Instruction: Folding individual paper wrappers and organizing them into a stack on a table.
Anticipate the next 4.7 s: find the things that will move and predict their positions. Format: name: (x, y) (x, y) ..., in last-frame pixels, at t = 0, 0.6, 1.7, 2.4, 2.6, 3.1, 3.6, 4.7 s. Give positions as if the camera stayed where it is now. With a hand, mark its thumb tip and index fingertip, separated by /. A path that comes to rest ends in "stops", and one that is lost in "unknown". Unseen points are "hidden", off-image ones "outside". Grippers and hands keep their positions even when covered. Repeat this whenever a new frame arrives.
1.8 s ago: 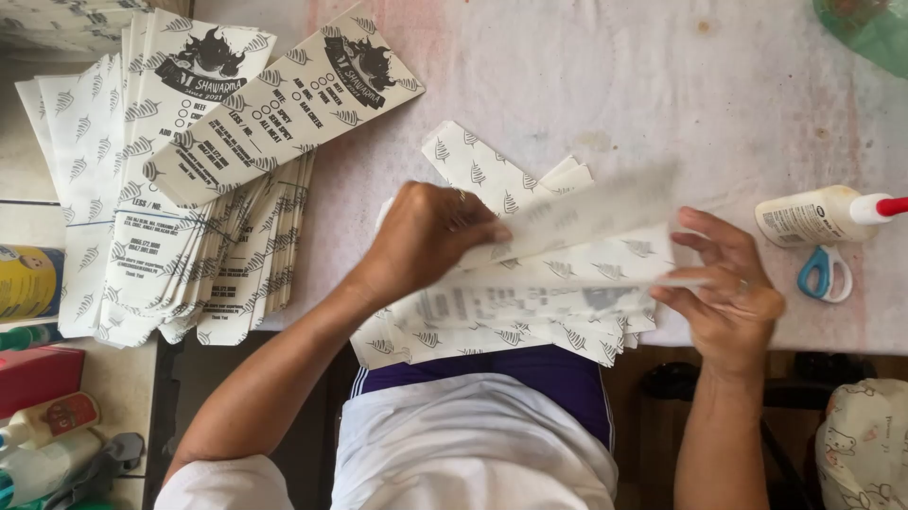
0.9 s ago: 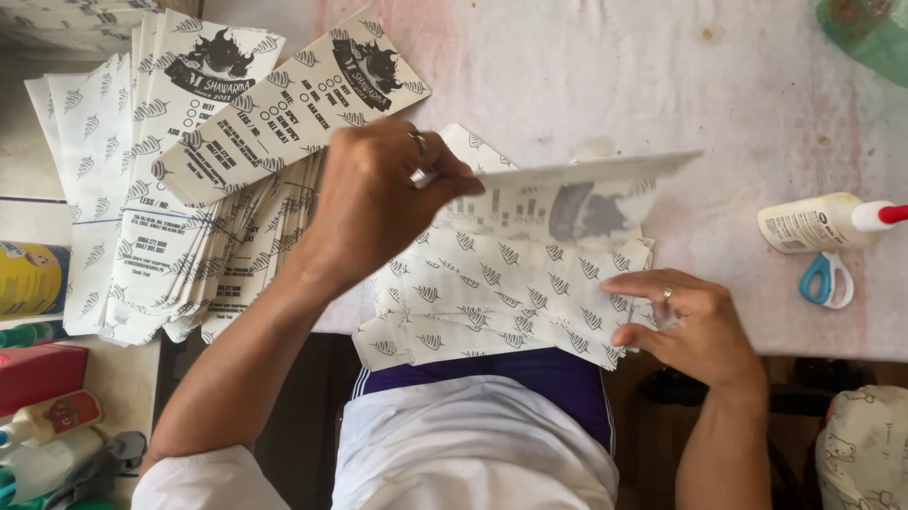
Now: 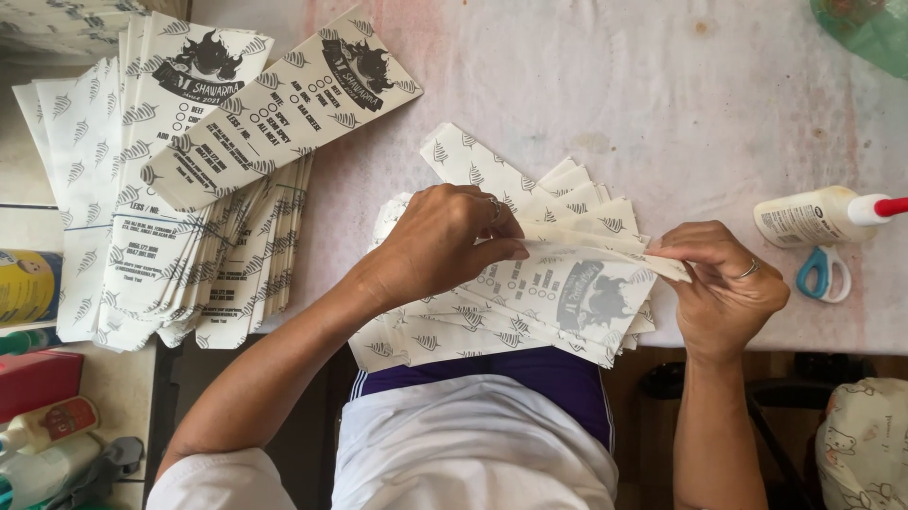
printed paper wrapper: (553, 283) (557, 267) (597, 254) (511, 311) stops
printed paper wrapper: (284, 108) (284, 108) (284, 108) (304, 94) (464, 167) (540, 248) (534, 238) (546, 258)
left hand: (523, 252)/(515, 248) (516, 234)/(505, 235) (512, 291)/(497, 284) (306, 115)/(310, 133) (407, 159)/(422, 180) (514, 300)/(509, 267) (501, 257)/(494, 252) (516, 265)/(497, 260)
right hand: (648, 254)/(663, 253) (643, 266)/(715, 224) (854, 297)/(856, 309) (613, 344)/(593, 293) (643, 277)/(659, 192) (608, 246)/(635, 197) (659, 231)/(648, 194) (636, 264)/(663, 260)

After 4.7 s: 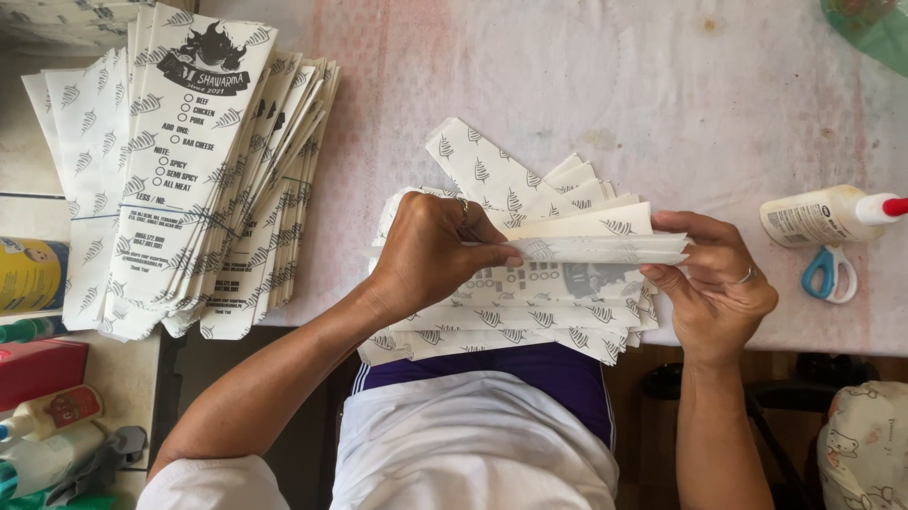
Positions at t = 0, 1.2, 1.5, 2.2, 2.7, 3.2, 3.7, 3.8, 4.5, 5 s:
printed paper wrapper: (553, 255) (541, 147) (567, 230) (560, 309) (584, 303) (681, 315) (548, 295) (501, 287) (516, 297) (516, 297)
printed paper wrapper: hidden hidden hidden hidden hidden hidden hidden hidden (238, 35) (553, 252)
left hand: (523, 261)/(504, 256) (469, 161)/(457, 156) (527, 237)/(506, 228) (519, 254)/(503, 271) (526, 266)/(511, 279) (482, 230)/(474, 241) (460, 330)/(433, 303) (368, 241)/(339, 229) (229, 68)/(253, 81) (534, 211)/(512, 220)
right hand: (643, 262)/(671, 258) (655, 287)/(644, 282) (679, 245)/(711, 241) (709, 283)/(739, 308) (738, 282)/(764, 299) (903, 330)/(860, 312) (744, 288)/(719, 267) (666, 291)/(652, 287) (629, 291)/(621, 269) (635, 247)/(661, 213)

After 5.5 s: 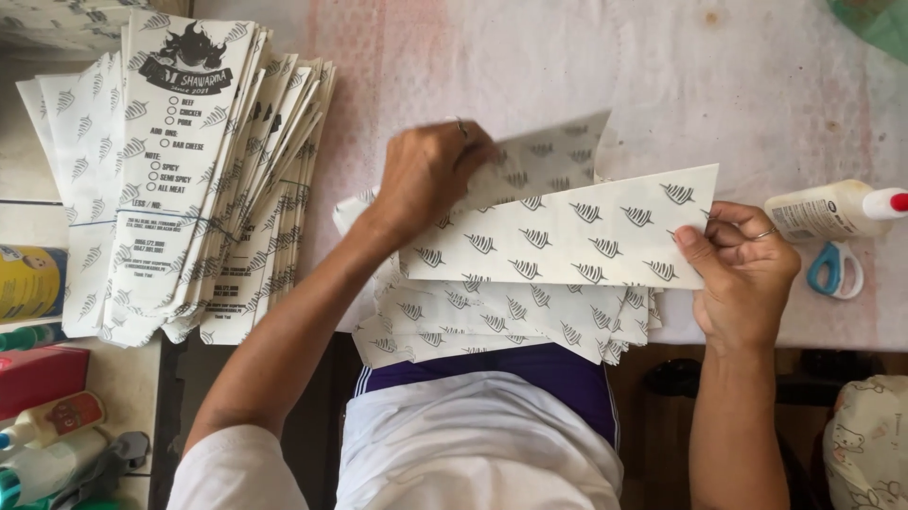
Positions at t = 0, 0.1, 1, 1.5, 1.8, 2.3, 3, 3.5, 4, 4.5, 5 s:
printed paper wrapper: (560, 234) (563, 240) (583, 233) (585, 241) (586, 245) (582, 236) (563, 186) (601, 191) (472, 184) (501, 54) (609, 260)
printed paper wrapper: (518, 167) (501, 145) (435, 90) stops
left hand: (487, 139)/(487, 152) (472, 103)/(476, 117) (514, 245)/(515, 254) (517, 247)/(504, 254) (515, 247)/(507, 245) (522, 257)/(506, 251) (477, 189)/(455, 174) (500, 215)/(473, 203) (429, 117)/(422, 106) (415, 95)/(407, 87) (518, 229)/(511, 220)
right hand: (679, 232)/(706, 213) (682, 234)/(710, 214) (689, 225)/(681, 200) (726, 269)/(678, 231) (702, 268)/(694, 230) (658, 260)/(687, 244) (700, 364)/(730, 331) (702, 293)/(716, 277) (877, 338)/(901, 328) (643, 274)/(609, 284) (718, 249)/(775, 216)

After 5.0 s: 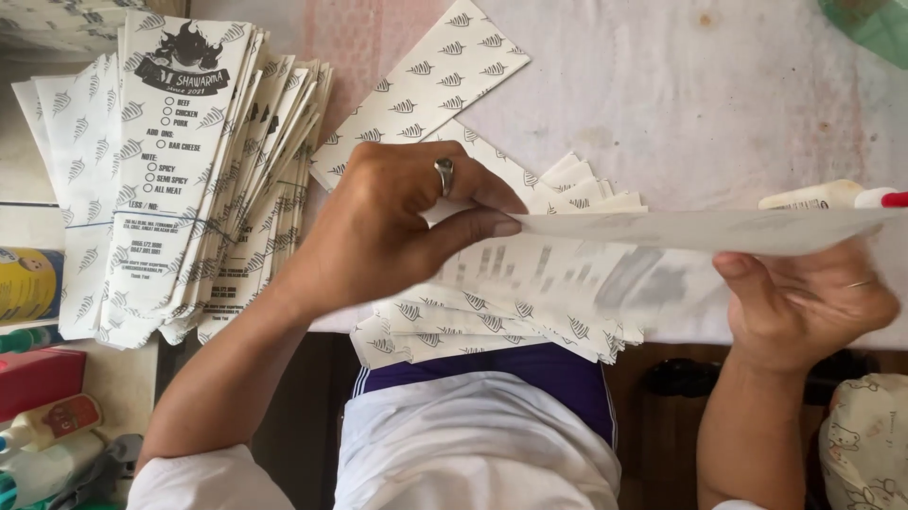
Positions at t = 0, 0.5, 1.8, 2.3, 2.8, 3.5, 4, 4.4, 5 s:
printed paper wrapper: (603, 262) (512, 298) (479, 329) hidden hidden hidden hidden hidden hidden
printed paper wrapper: (423, 89) (429, 87) (582, 300) (564, 296) (561, 283) (510, 232) (534, 237) (542, 283) (622, 279)
left hand: (514, 231)/(507, 222) (423, 150)/(402, 128) (515, 263)/(494, 258) (546, 276)/(534, 272) (539, 268)/(515, 270) (490, 207)/(478, 213) (498, 217)/(474, 222) (552, 264)/(519, 278) (588, 271)/(564, 221)
right hand: (712, 250)/(768, 217) (620, 266)/(606, 281) (732, 262)/(744, 246) (636, 273)/(668, 270) (654, 255)/(671, 217) (726, 368)/(704, 343) (817, 302)/(820, 310) (880, 296)/(907, 282) (721, 260)/(743, 252)

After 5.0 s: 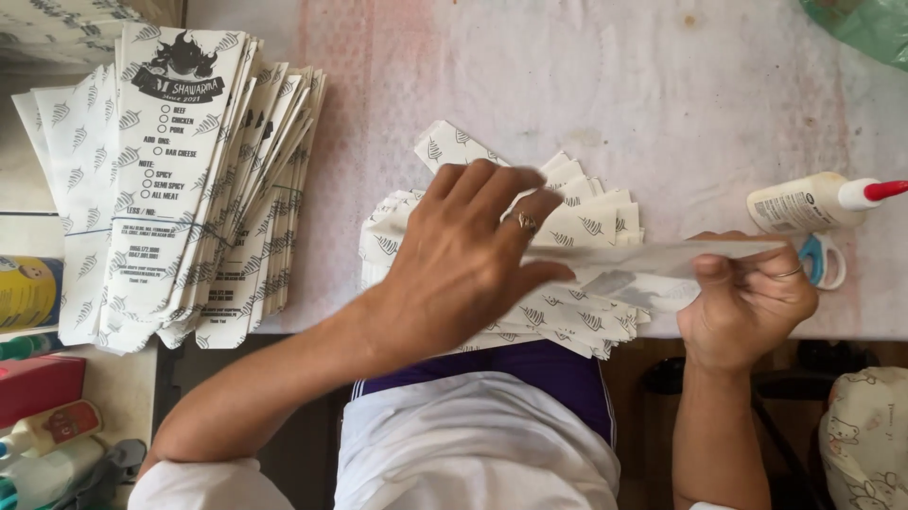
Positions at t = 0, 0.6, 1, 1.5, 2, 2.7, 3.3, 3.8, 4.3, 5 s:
printed paper wrapper: (610, 269) (600, 259) (570, 274) (580, 291) (587, 305) (536, 299) (536, 299) (536, 299) hidden hidden
printed paper wrapper: hidden hidden hidden hidden hidden (213, 49) (559, 225) (545, 226) (548, 259) (540, 254)
left hand: (576, 262)/(550, 212) (542, 270)/(515, 258) (526, 279)/(476, 262) (482, 249)/(466, 243) (335, 197)/(343, 202) (215, 77)/(235, 119) (532, 287)/(534, 215) (504, 249)/(490, 261) (514, 242)/(502, 239) (497, 213)/(493, 216)
right hand: (707, 250)/(729, 242) (653, 268)/(676, 249) (683, 267)/(706, 264) unknown

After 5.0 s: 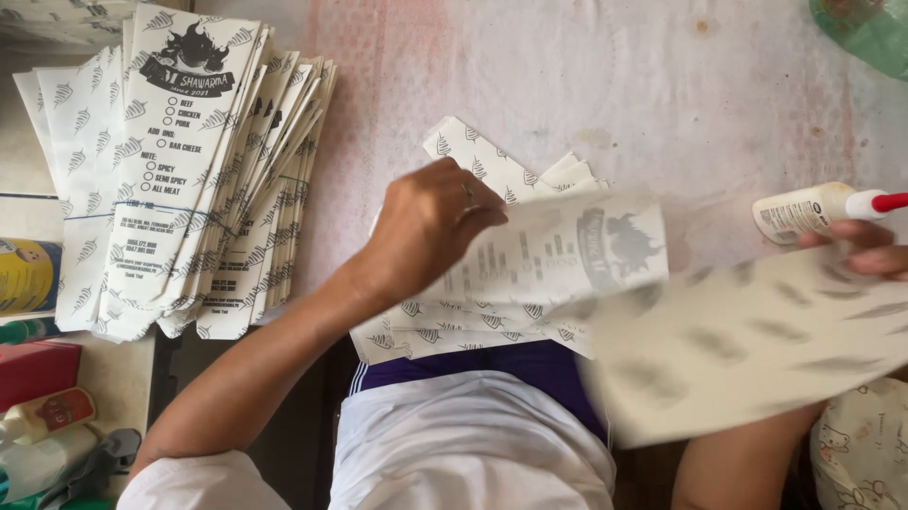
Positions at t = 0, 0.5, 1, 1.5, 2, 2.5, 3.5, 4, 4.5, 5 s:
printed paper wrapper: (546, 255) (591, 305) (560, 261) (559, 263) (599, 242) (665, 166) (529, 296) stops
printed paper wrapper: hidden hidden hidden hidden hidden hidden (451, 59) (545, 229) stops
left hand: (505, 213)/(502, 216) (494, 194)/(486, 196) (513, 267)/(493, 259) (511, 282)/(474, 258) (492, 225)/(474, 223) (496, 311)/(466, 290) (315, 115)/(340, 110) (511, 294)/(511, 238) (503, 268)/(491, 260) (502, 264)/(482, 258)
right hand: (871, 298)/(867, 268) (721, 248)/(740, 250) (657, 268)/(715, 236) (651, 277)/(686, 252) (763, 285)/(830, 266) (790, 260)/(847, 218) (625, 285)/(632, 226) (631, 239)/(645, 201) (639, 257)/(633, 237) (636, 260)/(630, 237)

